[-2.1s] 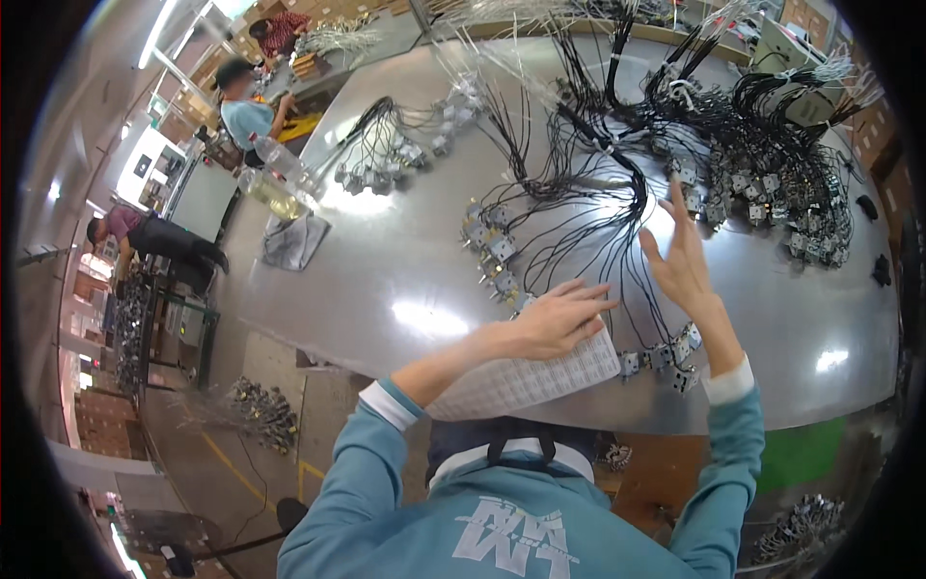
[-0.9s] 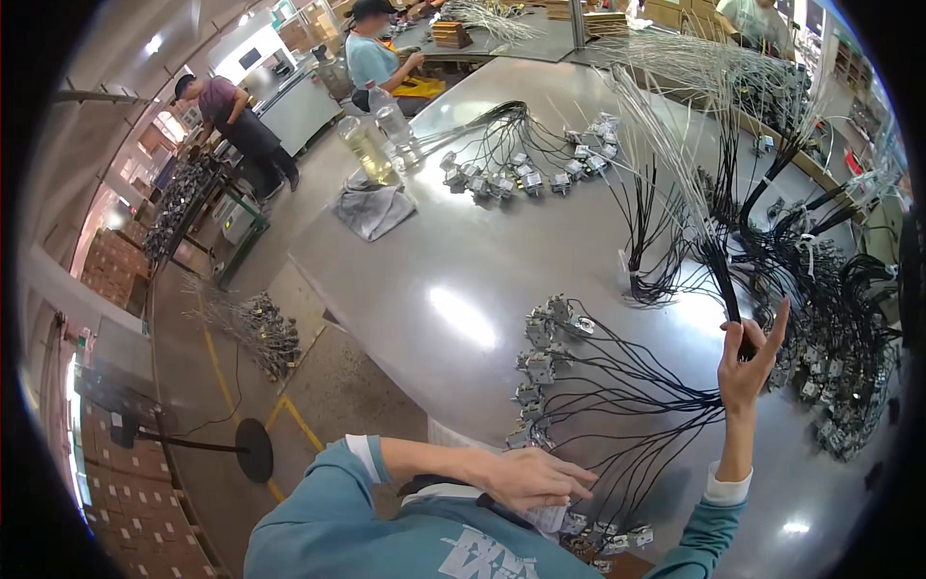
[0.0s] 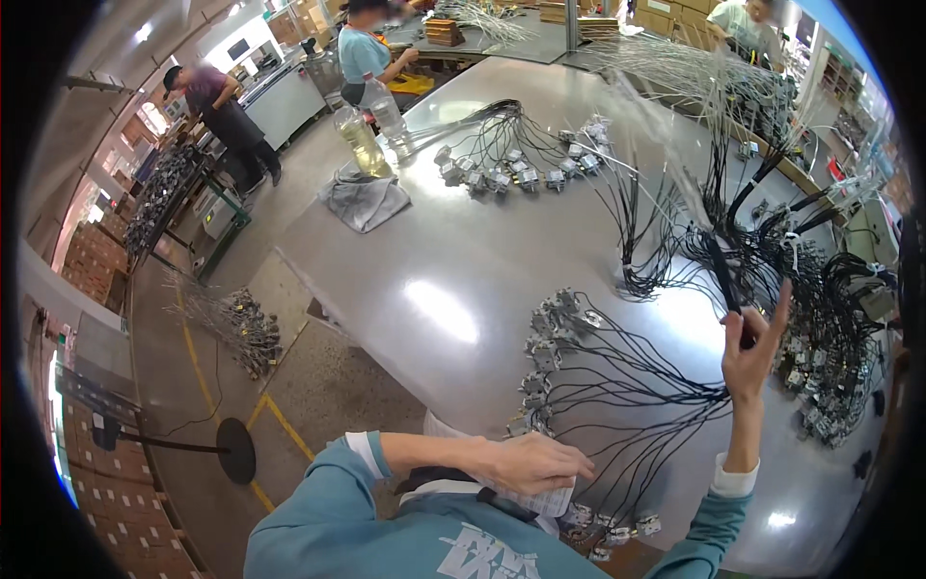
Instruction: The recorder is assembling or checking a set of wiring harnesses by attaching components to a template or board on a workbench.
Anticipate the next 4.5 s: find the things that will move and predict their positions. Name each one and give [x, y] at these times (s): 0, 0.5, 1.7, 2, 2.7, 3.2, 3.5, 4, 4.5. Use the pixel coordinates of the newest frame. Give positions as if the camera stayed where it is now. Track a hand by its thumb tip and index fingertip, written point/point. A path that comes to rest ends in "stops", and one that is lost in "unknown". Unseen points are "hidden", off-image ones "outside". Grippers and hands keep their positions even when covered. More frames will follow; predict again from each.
white sheet of printed labels: [506, 481] [490, 434] [489, 478] [478, 461] [479, 457] [476, 460] stops
bundle of black-wired metal thermostats: [722, 395] [670, 352] [661, 361] [654, 371] [656, 345] [654, 357] [652, 351] [648, 352] [656, 344]
small white label: hidden hidden [561, 493] [602, 518] [655, 445] [580, 462] [604, 439] [633, 463] [674, 451]
left hand: [568, 485]/[587, 476] [544, 406]/[538, 405] [534, 479]/[563, 471] [535, 475]/[545, 467] [536, 465]/[535, 462] [535, 472]/[536, 464] [535, 474]/[537, 466] [545, 485]/[545, 478] [581, 508]/[587, 494]
right hand: [736, 313]/[784, 277] [680, 279]/[689, 250] [545, 509]/[551, 496] [577, 517]/[586, 506] [666, 477]/[658, 445] [568, 482]/[573, 462] [592, 475]/[595, 439] [599, 491]/[622, 457] [640, 488]/[675, 448]

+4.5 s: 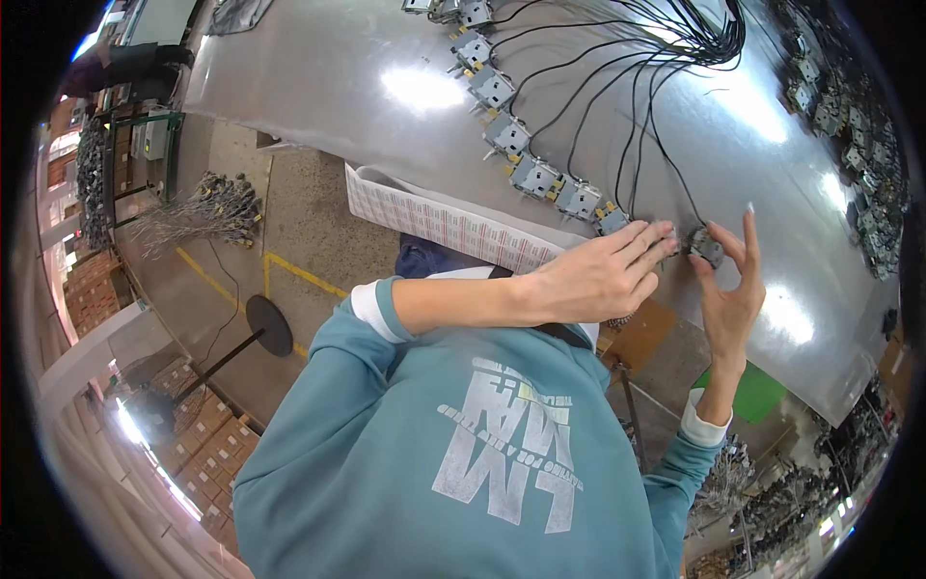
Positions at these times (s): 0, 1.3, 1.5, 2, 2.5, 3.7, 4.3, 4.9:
white sheet of printed labels: [470, 229] [470, 236] [469, 235] [500, 228] [558, 233] [551, 222] [490, 227] [482, 234]
small white label: [750, 210] [692, 243] [691, 242] [703, 249] [719, 257] stops
small white label: hidden hidden hidden hidden hidden [738, 175] [779, 181] [712, 141]
small white label: hidden hidden hidden hidden hidden hidden [714, 182] [657, 189]
small white label: hidden hidden hidden hidden hidden hidden [683, 220] [657, 225]
left hand: [631, 285]/[636, 264] [634, 290]/[636, 273] [636, 289]/[641, 267] [672, 263]/[670, 248] [678, 222]/[651, 198] [643, 182]/[638, 173] [637, 244]/[611, 228] [610, 288]/[613, 260]
right hand: [701, 259]/[745, 207] [692, 254]/[693, 247] [691, 251]/[696, 234] [691, 267]/[718, 228] [650, 253]/[652, 242] [672, 212]/[723, 179] [696, 219]/[773, 185] [669, 228]/[709, 147]

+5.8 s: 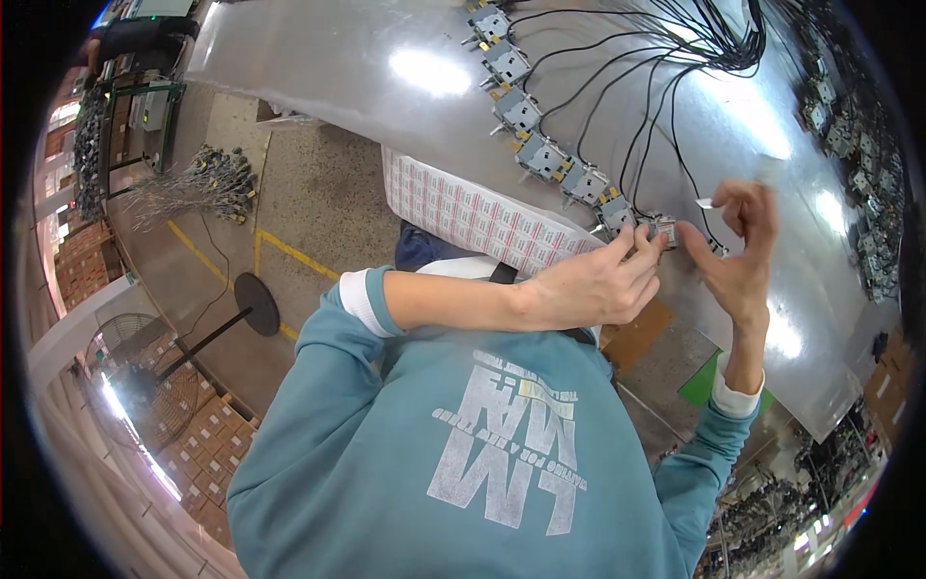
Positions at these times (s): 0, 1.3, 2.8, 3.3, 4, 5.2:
white sheet of printed labels: [492, 221] [482, 226] [446, 202] [443, 198] [446, 195] [457, 188]
small white label: [767, 171] [706, 182] [578, 133] [565, 131] [561, 128] hidden
left hand: [630, 282]/[635, 254] [586, 270]/[592, 238] [535, 224]/[526, 206] [535, 204]/[525, 188] [535, 189]/[523, 174] [558, 217]/[552, 203]
right hand: [691, 226]/[762, 166] [637, 219]/[707, 187] [571, 161]/[579, 151] [568, 133]/[578, 125] [563, 133]/[570, 118] [586, 120]/[608, 94]

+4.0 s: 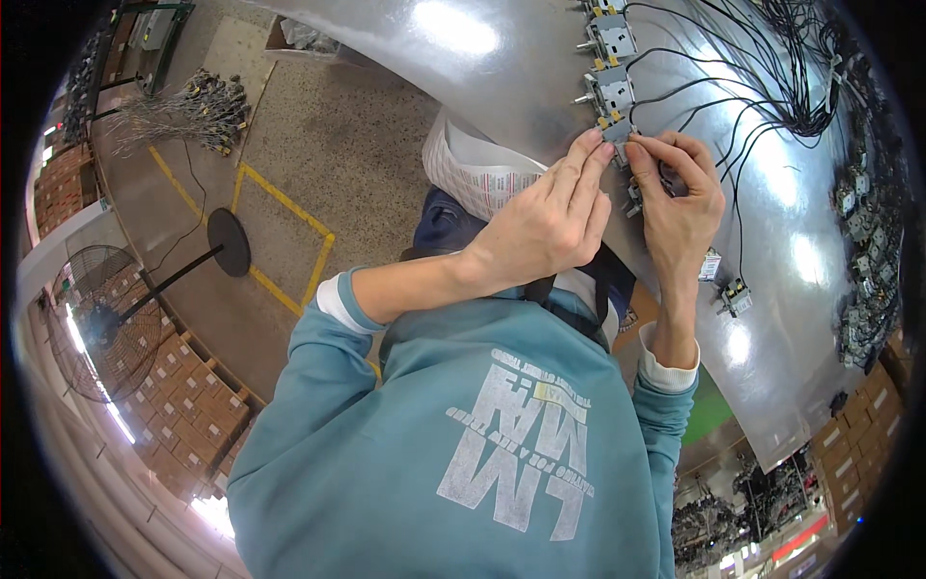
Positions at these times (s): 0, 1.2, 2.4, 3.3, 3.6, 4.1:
white sheet of printed labels: [489, 178] [501, 173] [620, 205] [598, 203] [607, 217] [588, 219]
bundle of black-wired metal thermostats: [793, 119] [805, 126] [820, 140] stops
small white label: hidden hidden hidden [709, 214] [763, 188] [804, 213]
left hand: [588, 195]/[578, 176] [604, 229]/[600, 214] [760, 184]/[727, 169] [698, 192]/[691, 165] [703, 197]/[698, 184] [695, 218]/[674, 201]
right hand: [632, 148]/[641, 134] [657, 142]/[682, 122] [700, 228]/[724, 209] [709, 236]/[716, 225] [711, 221]/[752, 195] [726, 226]/[795, 215]

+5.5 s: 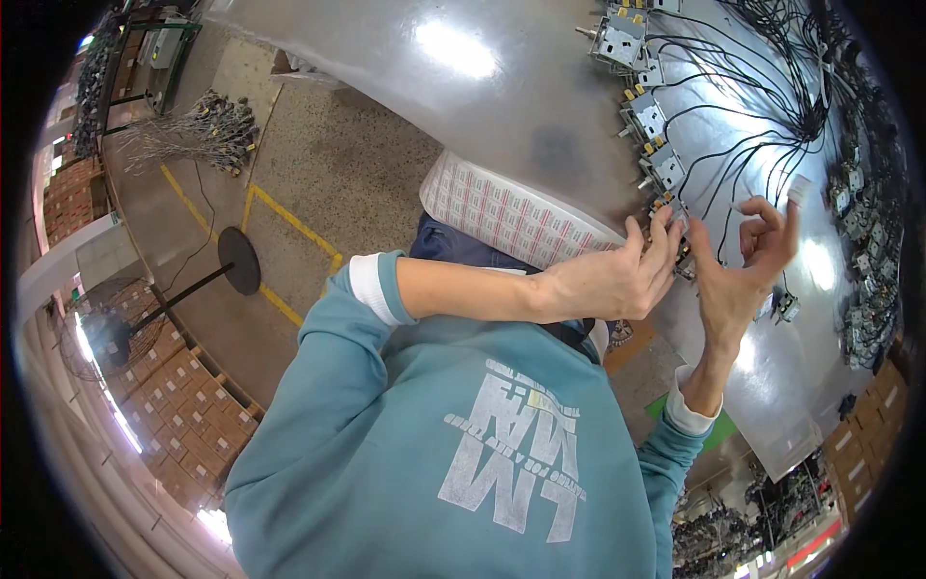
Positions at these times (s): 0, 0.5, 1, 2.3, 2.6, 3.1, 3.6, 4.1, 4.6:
white sheet of printed labels: [521, 217] [515, 205] [517, 207] [523, 216] [524, 218] [527, 203] [531, 203] [535, 199] [516, 242]
bundle of black-wired metal thermostats: [803, 138] [801, 129] [803, 130] [807, 141] [809, 141] [812, 145] [803, 131] [821, 151] [821, 188]
small white label: [799, 190] [767, 119] [755, 119] [699, 154] [692, 153] [689, 146] [689, 157] [688, 173] [686, 195]
small white label: [716, 186] [685, 173] [684, 172] hidden hidden hidden hidden hidden hidden
left hand: [649, 271]/[661, 234] [633, 235]/[634, 208] [645, 235]/[647, 195] [661, 272]/[663, 252] [660, 270]/[663, 252] [663, 209]/[657, 183] [672, 208]/[667, 173] [670, 225]/[676, 199] [595, 232]/[615, 210]
right hand: [709, 221]/[788, 185] [690, 172]/[753, 131] [690, 172]/[752, 131] [705, 156]/[711, 160] [698, 151]/[706, 156] [697, 153]/[705, 155] [709, 119]/[719, 120] [716, 92]/[726, 80] [652, 147]/[737, 85]

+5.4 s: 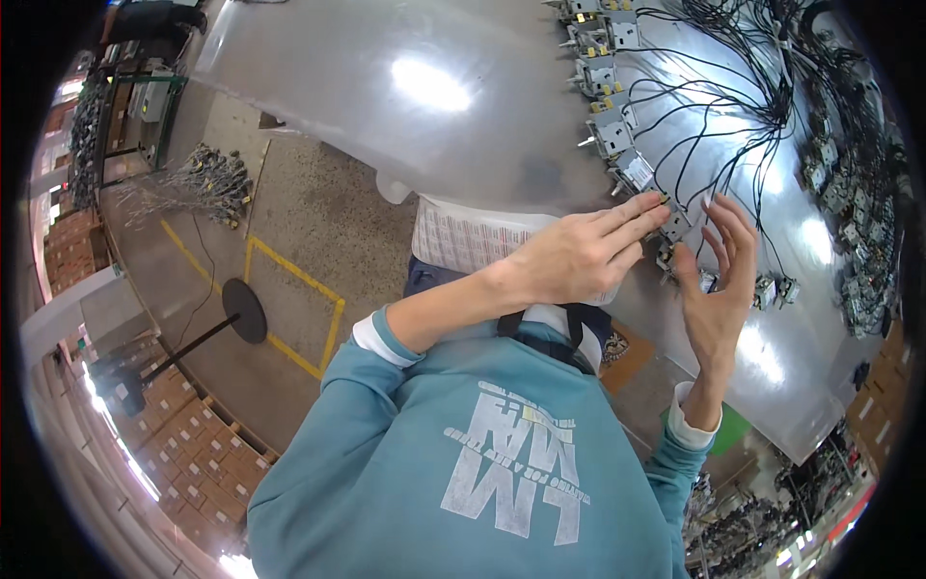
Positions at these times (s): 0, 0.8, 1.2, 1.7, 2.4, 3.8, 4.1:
white sheet of printed labels: [499, 246] [509, 240] [512, 236] [483, 231] [484, 230] [440, 252] [395, 224]
bundle of black-wired metal thermostats: [771, 126] [782, 124] [784, 123] [722, 109] [722, 109] [720, 91] [724, 84]
left hand: [622, 253]/[634, 235] [640, 246]/[667, 228] [640, 239]/[667, 219] [547, 208]/[548, 206] [554, 209]/[554, 204] [538, 263]/[553, 253] [496, 190]/[508, 187]
right hand: [682, 245]/[699, 209] [692, 219]/[698, 212] [695, 208]/[716, 222] [305, 512]/[238, 467] outside [557, 191]/[575, 159] [574, 252]/[591, 217]

